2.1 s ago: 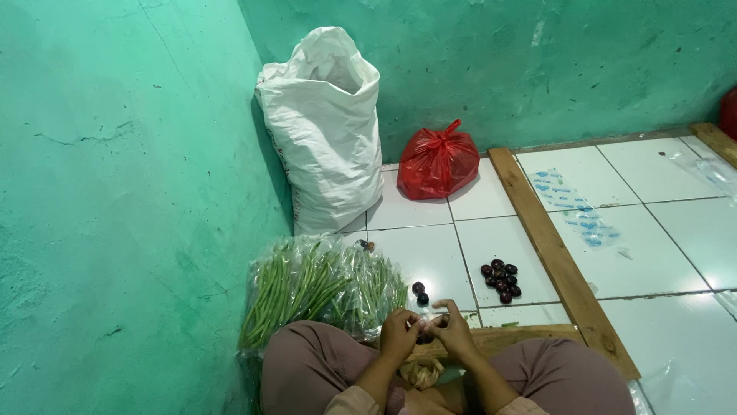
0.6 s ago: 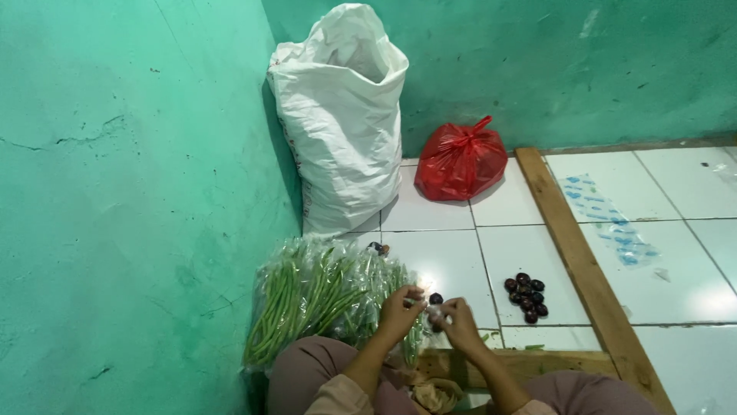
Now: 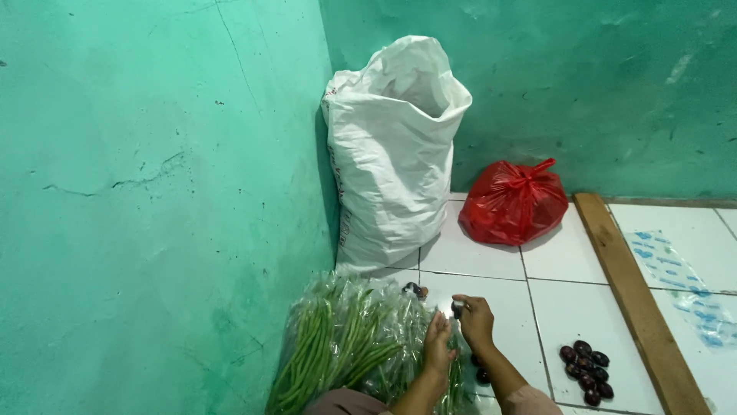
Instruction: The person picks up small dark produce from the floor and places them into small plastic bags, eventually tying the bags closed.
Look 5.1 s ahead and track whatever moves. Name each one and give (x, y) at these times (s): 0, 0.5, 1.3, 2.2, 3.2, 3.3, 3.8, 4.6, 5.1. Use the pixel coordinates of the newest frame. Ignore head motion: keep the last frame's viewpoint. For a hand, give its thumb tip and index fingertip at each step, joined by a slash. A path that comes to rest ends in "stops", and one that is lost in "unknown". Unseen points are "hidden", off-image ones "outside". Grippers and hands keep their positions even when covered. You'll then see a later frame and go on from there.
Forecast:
beige wiping cloth: (426, 406) (389, 355) outside outside (638, 412) (631, 408) (622, 404) (617, 407) outside
small dark fruit with plastic scrap: (457, 308) (416, 285) (419, 278) stops
small round dark purple fruit: (592, 398) (592, 398) (592, 398) (592, 398) (592, 398) (592, 398) (562, 393) (517, 387) outside
left hand: (448, 325)/(438, 309) (432, 313)/(423, 311) (461, 340)/(456, 331) (485, 397)/(484, 388) (532, 405)/(537, 404) (541, 403)/(550, 400) (592, 411)/(610, 387) (538, 399)/(529, 386) outside/(484, 402)
right hand: (464, 306)/(453, 297) (426, 297)/(412, 279) (480, 382)/(470, 356) outside (649, 396)/(639, 384) (643, 394)/(636, 379) (631, 394)/(626, 378) (626, 394)/(617, 380) (523, 406)/(512, 386)

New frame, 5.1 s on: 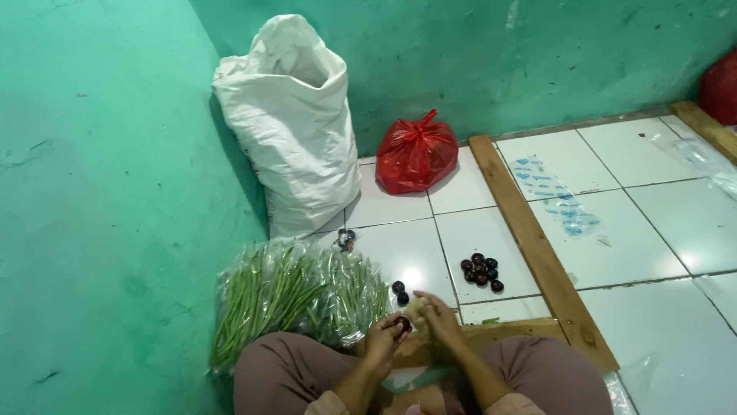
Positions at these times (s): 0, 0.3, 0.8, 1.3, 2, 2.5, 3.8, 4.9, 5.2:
beige wiping cloth: (417, 312) (388, 334) (405, 329) (431, 326) (412, 330) (415, 325) (409, 332) (423, 319) (448, 297)
small round dark purple fruit: (402, 325) (405, 325) (411, 325) (416, 325) (403, 322) (406, 331) (401, 317) (412, 295) (412, 295)
left hand: (402, 325)/(400, 313) (388, 340)/(393, 325) (398, 325)/(401, 325) (407, 328)/(407, 323) (398, 320)/(400, 314) (404, 319)/(409, 318) (396, 313)/(396, 315) (414, 323)/(417, 317) (420, 327)/(422, 321)
right hand: (420, 303)/(413, 292) (389, 337)/(380, 315) (403, 324)/(399, 316) (433, 307)/(426, 303) (402, 329)/(399, 307) (413, 314)/(410, 313) (400, 315)/(401, 318) (420, 302)/(420, 295) (454, 278)/(448, 282)

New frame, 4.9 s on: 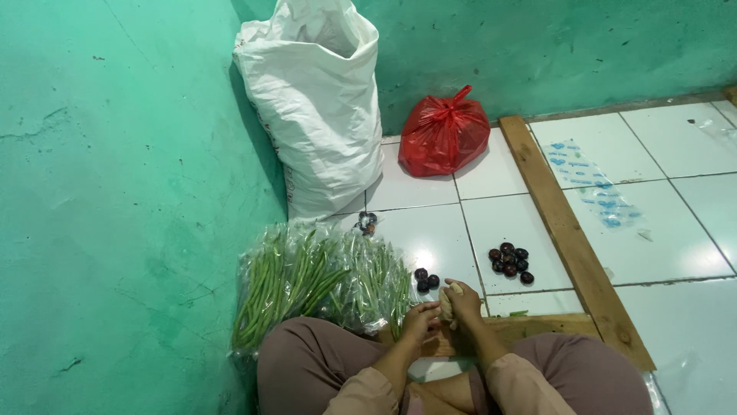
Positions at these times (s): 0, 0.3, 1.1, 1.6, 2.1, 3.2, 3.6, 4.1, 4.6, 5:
beige wiping cloth: (447, 305) (475, 284) (549, 281) (545, 273) (539, 277) (416, 320) (428, 323) (439, 325) (429, 329) (441, 327)
small round dark purple fruit: (510, 270) (510, 270) (510, 270) (509, 272) (508, 274) hidden hidden hidden hidden (426, 318)
left hand: (439, 309)/(441, 303) (445, 314)/(446, 308) (501, 306)/(504, 305) (518, 286)/(533, 263) (499, 287)/(509, 286) (412, 326)/(414, 313) (421, 324)/(426, 308) (431, 328)/(432, 320) (415, 314)/(418, 312) (420, 311)/(421, 308)
right hand: (444, 288)/(444, 281) (483, 265)/(476, 269) (556, 265)/(547, 262) (552, 254)/(551, 258) (550, 263)/(543, 261) (415, 321)/(408, 303) (420, 328)/(418, 318) (435, 308)/(432, 309) (418, 321)/(421, 318) (436, 306)/(432, 305)

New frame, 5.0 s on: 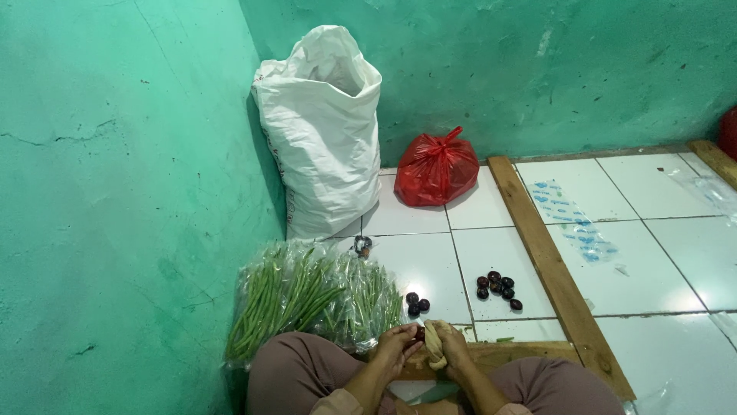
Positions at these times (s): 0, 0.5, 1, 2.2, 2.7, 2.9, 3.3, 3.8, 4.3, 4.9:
beige wiping cloth: (434, 345) (428, 338) (428, 346) (431, 336) (441, 333) (443, 330) (452, 326) (540, 306) (519, 313) (515, 310)
small round dark purple fruit: (420, 334) (418, 335) (415, 335) hidden (435, 319) (430, 316) stops
small round dark purple fruit: (483, 293) (483, 293) (483, 293) (483, 293) (483, 293) (483, 293) (483, 293) (483, 293) (478, 296) (479, 316)
left hand: (415, 328)/(416, 325) (420, 327)/(425, 330) (413, 326)/(418, 324) (417, 321)/(419, 315) (439, 333)/(438, 324) (442, 335)/(437, 326) (442, 340)/(445, 330) (461, 342)/(464, 340) (488, 303)/(491, 294) (481, 314)/(492, 304)
right hand: (430, 324)/(426, 323) (422, 321)/(423, 328) (429, 322)/(421, 323) (425, 316)/(426, 314) (435, 319)/(438, 318) (435, 323)/(439, 319) (452, 308)/(451, 306) (538, 278)/(540, 285) (508, 293)/(516, 292) (506, 293)/(509, 295)

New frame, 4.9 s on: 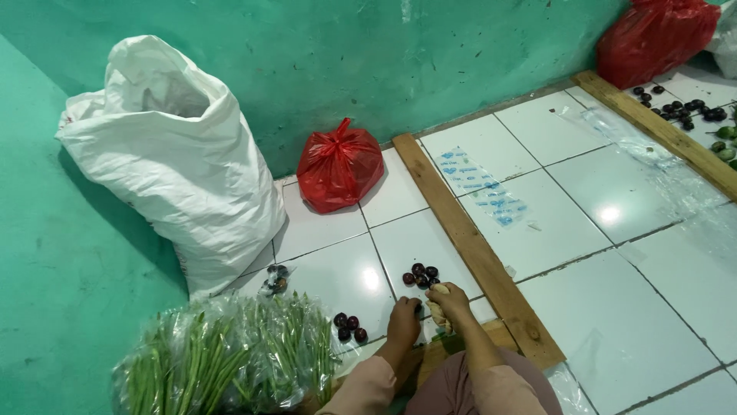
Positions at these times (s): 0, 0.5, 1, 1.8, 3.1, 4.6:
beige wiping cloth: (439, 307) (412, 317) (340, 383) (369, 367) (360, 379) (358, 383)
small round dark purple fruit: (418, 307) (365, 360) (358, 365) (346, 373) hidden (344, 372)
left hand: (411, 316)/(420, 302) (366, 357)/(365, 352) (343, 391)/(343, 369) (342, 366)/(347, 360) (346, 366)/(348, 355) (344, 367)/(342, 356)
right hand: (426, 291)/(431, 290) (408, 304)/(412, 293) (338, 382)/(329, 369) (365, 348)/(366, 339) (347, 359)/(343, 352) (345, 357)/(353, 368)

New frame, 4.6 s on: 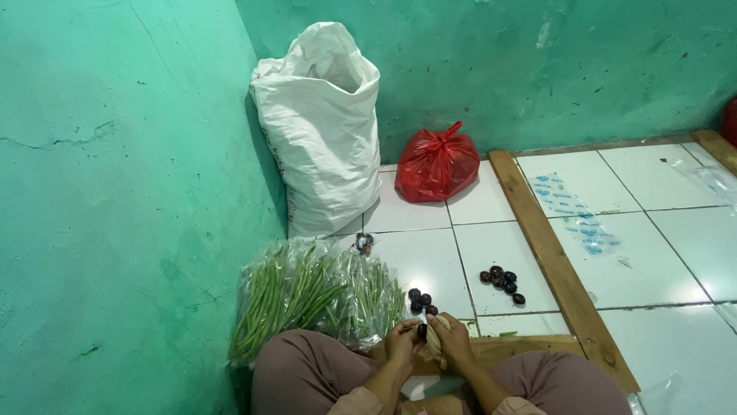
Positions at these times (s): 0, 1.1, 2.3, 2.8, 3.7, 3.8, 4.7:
beige wiping cloth: (435, 341) (436, 337) (441, 352) (436, 359) (426, 373) stops
small round dark purple fruit: (421, 331) (422, 326) (446, 314) (446, 307) stops
left hand: (419, 328)/(419, 319) (424, 307)/(422, 303) (442, 311)/(445, 309) (424, 330)/(423, 328) (429, 342)/(426, 338) (446, 333)/(444, 328) outside/(664, 400)
right hand: (428, 317)/(431, 329) (429, 310)/(432, 317) (444, 330)/(438, 334) (418, 362)/(416, 323) (460, 340)/(456, 324) (484, 328)/(482, 312) (687, 393)/(674, 389)

